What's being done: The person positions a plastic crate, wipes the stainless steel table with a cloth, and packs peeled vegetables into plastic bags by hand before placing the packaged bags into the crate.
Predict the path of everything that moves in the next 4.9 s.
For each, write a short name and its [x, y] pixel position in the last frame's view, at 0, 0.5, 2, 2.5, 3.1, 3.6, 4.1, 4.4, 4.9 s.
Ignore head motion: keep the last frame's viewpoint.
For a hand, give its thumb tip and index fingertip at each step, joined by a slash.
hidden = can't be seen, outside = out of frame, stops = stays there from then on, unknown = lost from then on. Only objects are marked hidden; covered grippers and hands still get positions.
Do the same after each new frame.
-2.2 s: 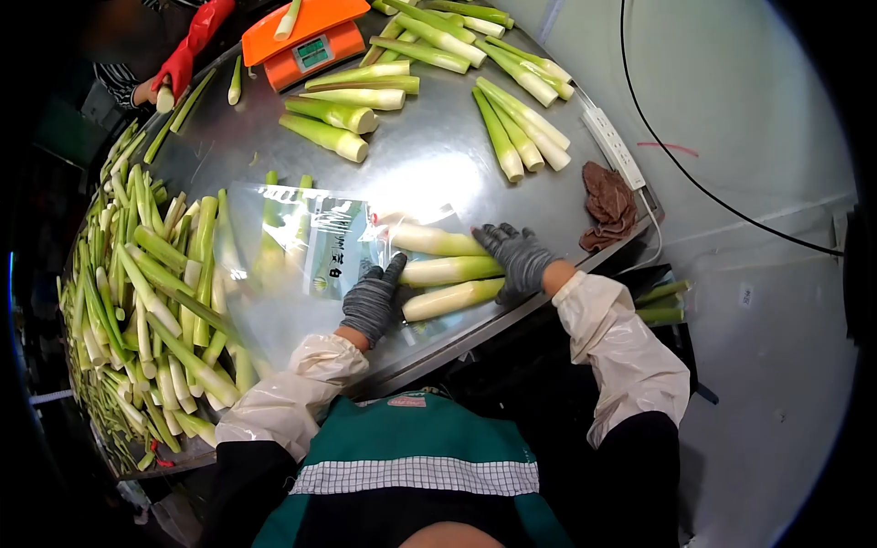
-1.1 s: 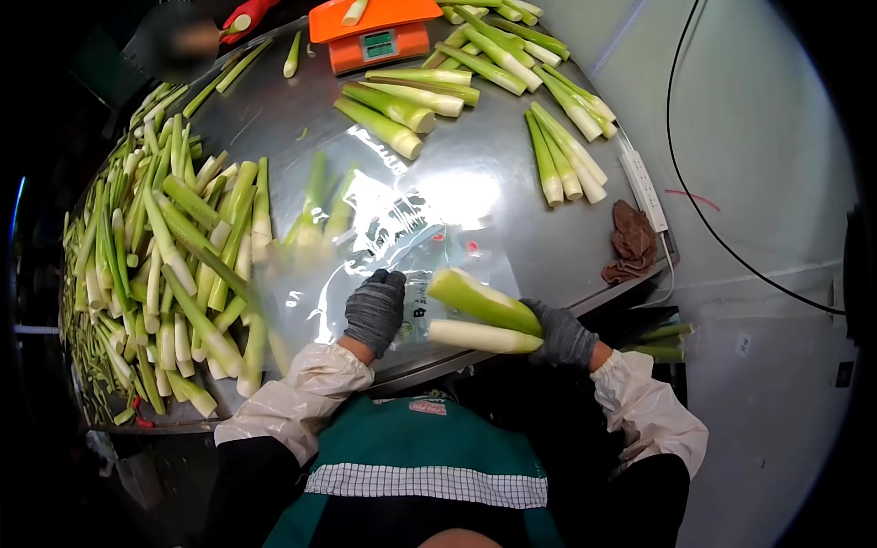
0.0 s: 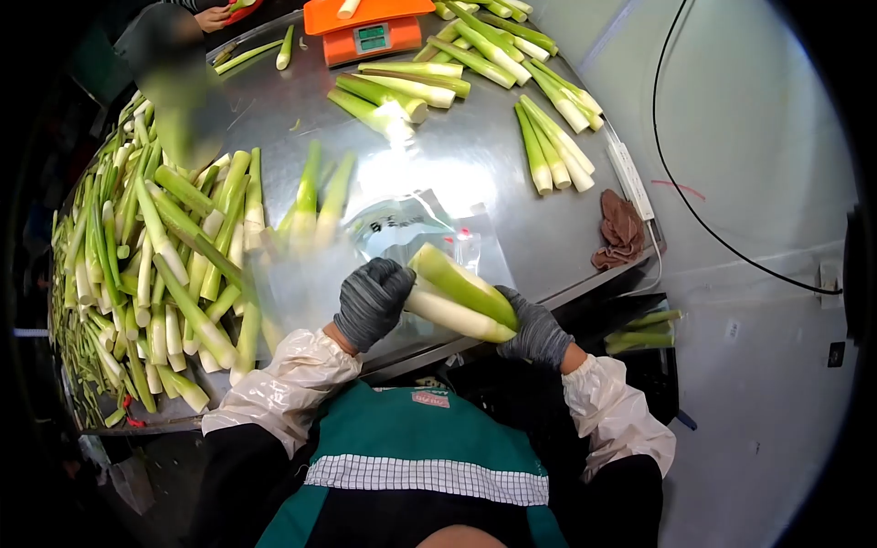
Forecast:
bunch of three peeled stalks: [459, 297] [453, 282] [454, 270] [430, 281] [429, 307] [455, 310] [432, 301] [427, 297] [425, 303]
printed clear plastic bag: [404, 230] [412, 213] [411, 211] [410, 205] [405, 213] stops
left hand: [402, 286]/[407, 272] [417, 297]/[414, 286] [429, 273]/[432, 272] [417, 265]/[404, 266] [404, 286]/[387, 273] [465, 316]/[471, 297] [137, 375]/[130, 371] [126, 463]/[123, 462] [343, 294]/[338, 252]
right hand: [498, 350]/[500, 291] [473, 342]/[495, 291] [447, 332]/[481, 288] [431, 314]/[459, 285] [482, 380]/[497, 338] [502, 402]/[524, 364] [518, 386]/[540, 350] [519, 365]/[539, 330] [491, 392]/[508, 347]

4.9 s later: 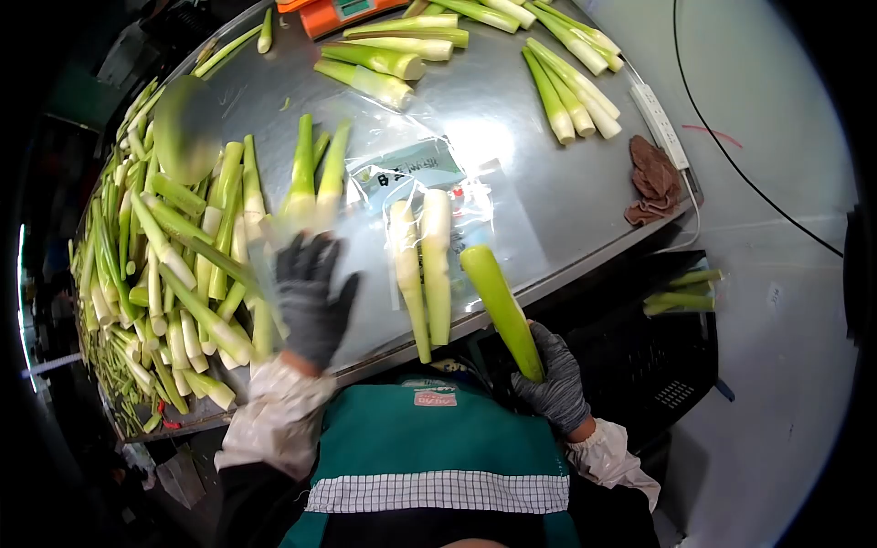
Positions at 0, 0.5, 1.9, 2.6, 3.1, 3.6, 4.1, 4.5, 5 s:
bunch of three peeled stalks: [438, 278] [440, 286] [428, 272] [432, 290] [434, 192] [405, 114] [429, 65] [431, 118] [448, 143]
printed clear plastic bag: [407, 181] [408, 173] [412, 178] [433, 211] [432, 190] [428, 139] [438, 89] [430, 127] [433, 140]
left hand: [344, 280]/[330, 237] [416, 252]/[418, 225] [381, 260]/[385, 255] [395, 298]/[395, 294] [370, 180]/[375, 188] [330, 101]/[333, 104] [289, 4]/[296, 12] [294, 26]/[302, 58] [291, 57]/[294, 87]
right hand: [517, 373]/[535, 323] [506, 393]/[528, 344] [466, 240]/[481, 202] [468, 278]/[467, 266] [484, 183]/[481, 190] [532, 103]/[518, 108] [577, 46]/[551, 28] [558, 54]/[533, 43] [554, 77]/[533, 68]

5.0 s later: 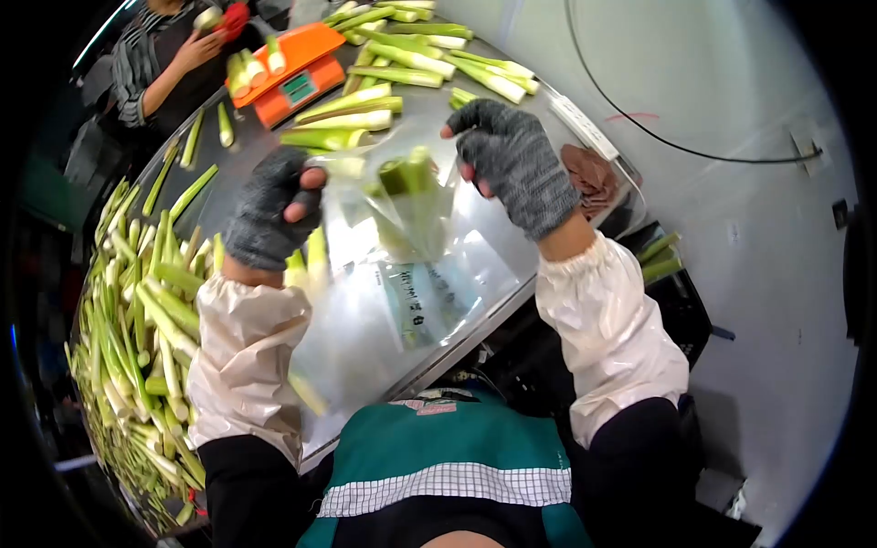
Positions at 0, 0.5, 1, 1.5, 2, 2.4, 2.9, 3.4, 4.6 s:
bunch of three peeled stalks: [408, 199] [377, 211] [741, 306] [664, 315] [667, 296] stops
printed clear plastic bag: [397, 199] [374, 203] [750, 306] [667, 312] [670, 293] stops
printed clear plastic bag: [425, 301] [425, 301] [425, 301] [425, 301] [425, 301] [422, 283] [412, 277] [403, 287] [399, 291]
left hand: [285, 153]/[292, 176] [299, 153]/[313, 167] [650, 117]/[643, 139] [387, 249]/[393, 252] [374, 286]/[375, 286] [439, 334]/[418, 288] [422, 314]/[423, 299] [409, 315]/[404, 311] [407, 327]/[400, 327]
right hand: [469, 132]/[455, 130] [445, 200]/[465, 148] [767, 304]/[774, 289] [694, 319]/[694, 314] [707, 291]/[712, 300] [706, 302]/[721, 310] [569, 336]/[579, 321] [472, 298]/[486, 280] [417, 344]/[429, 346]

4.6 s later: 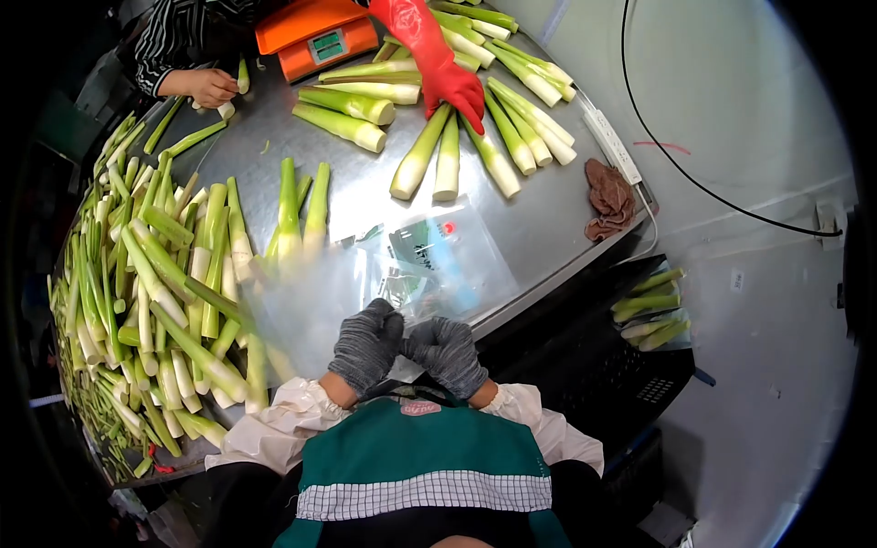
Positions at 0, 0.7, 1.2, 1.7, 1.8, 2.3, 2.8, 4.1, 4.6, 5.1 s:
bunch of four peeled stalks: [529, 127] [529, 127] [529, 127] [529, 127] [529, 127] [517, 104] [597, 137] [538, 290] [518, 274] [481, 262]
printed clear plastic bag: [397, 281] [332, 307] [338, 285] [346, 278] [355, 275] [372, 255] [379, 244] [428, 243] [427, 243] [397, 229]
left hand: [399, 320]/[392, 319] [296, 320]/[291, 310] [334, 328]/[330, 310] [318, 331]/[328, 307] [321, 331]/[329, 306] [334, 330]/[339, 302] [348, 290]/[359, 266] [466, 275]/[463, 268] [460, 274]/[458, 271] [435, 269]/[434, 261]
right hand: [408, 341]/[419, 344] [364, 379]/[363, 372] [404, 320]/[410, 305] [447, 272]/[454, 233] [481, 180]/[510, 133] [496, 104]/[510, 89] [614, 85]/[606, 78] [588, 281]/[598, 271] [566, 267]/[557, 254] [501, 267]/[499, 256]

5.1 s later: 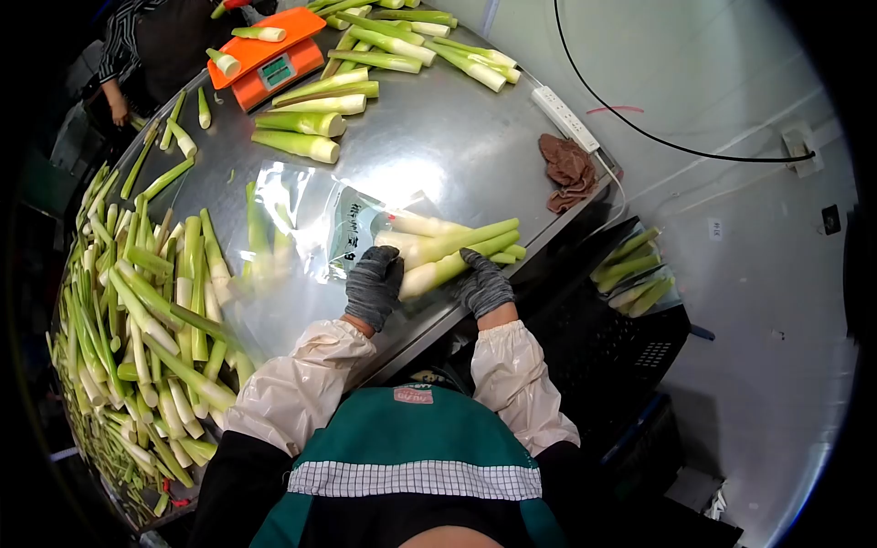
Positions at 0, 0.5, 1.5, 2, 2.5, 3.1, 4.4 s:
bunch of four peeled stalks: [445, 251] [444, 254] [450, 242] [460, 238] [451, 235] [437, 237] [415, 225]
printed clear plastic bag: [356, 230] [354, 236] [356, 219] [357, 213] [361, 215] [358, 215] [356, 190]
left hand: [397, 262]/[395, 254] [388, 286]/[386, 267] [409, 254]/[397, 245] [414, 235]/[408, 229] [409, 243]/[401, 236] [399, 263]/[381, 263] [378, 254]/[368, 254]
right hand: [462, 250]/[462, 242] [444, 265]/[451, 256] [497, 245]/[498, 242] [506, 253]/[508, 249] [438, 242]/[425, 247] [457, 279]/[459, 264] [418, 265]/[423, 259]

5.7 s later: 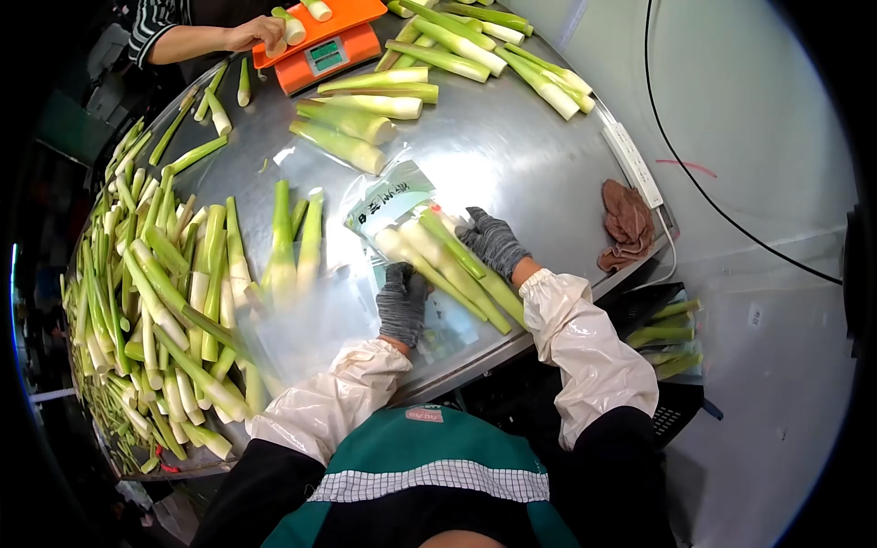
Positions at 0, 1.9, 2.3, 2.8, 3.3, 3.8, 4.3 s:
bunch of four peeled stalks: [445, 267] [398, 245] [415, 241] [433, 241] [427, 308] [582, 459] [682, 463]
printed clear plastic bag: [393, 203] [415, 241] [430, 238] [446, 243] [439, 291] [583, 459] [686, 460]
left hand: [424, 277]/[416, 272] [333, 169]/[327, 175] [394, 142]/[388, 148] [412, 150]/[415, 151] [375, 190]/[382, 187] [634, 399]/[642, 380] [746, 362]/[737, 350]
right hand: [458, 232]/[465, 209] [558, 160]/[563, 193] [563, 150]/[558, 165] [500, 268]/[508, 259] [520, 301]/[525, 295] [595, 437]/[707, 336] [714, 452]/[720, 444]

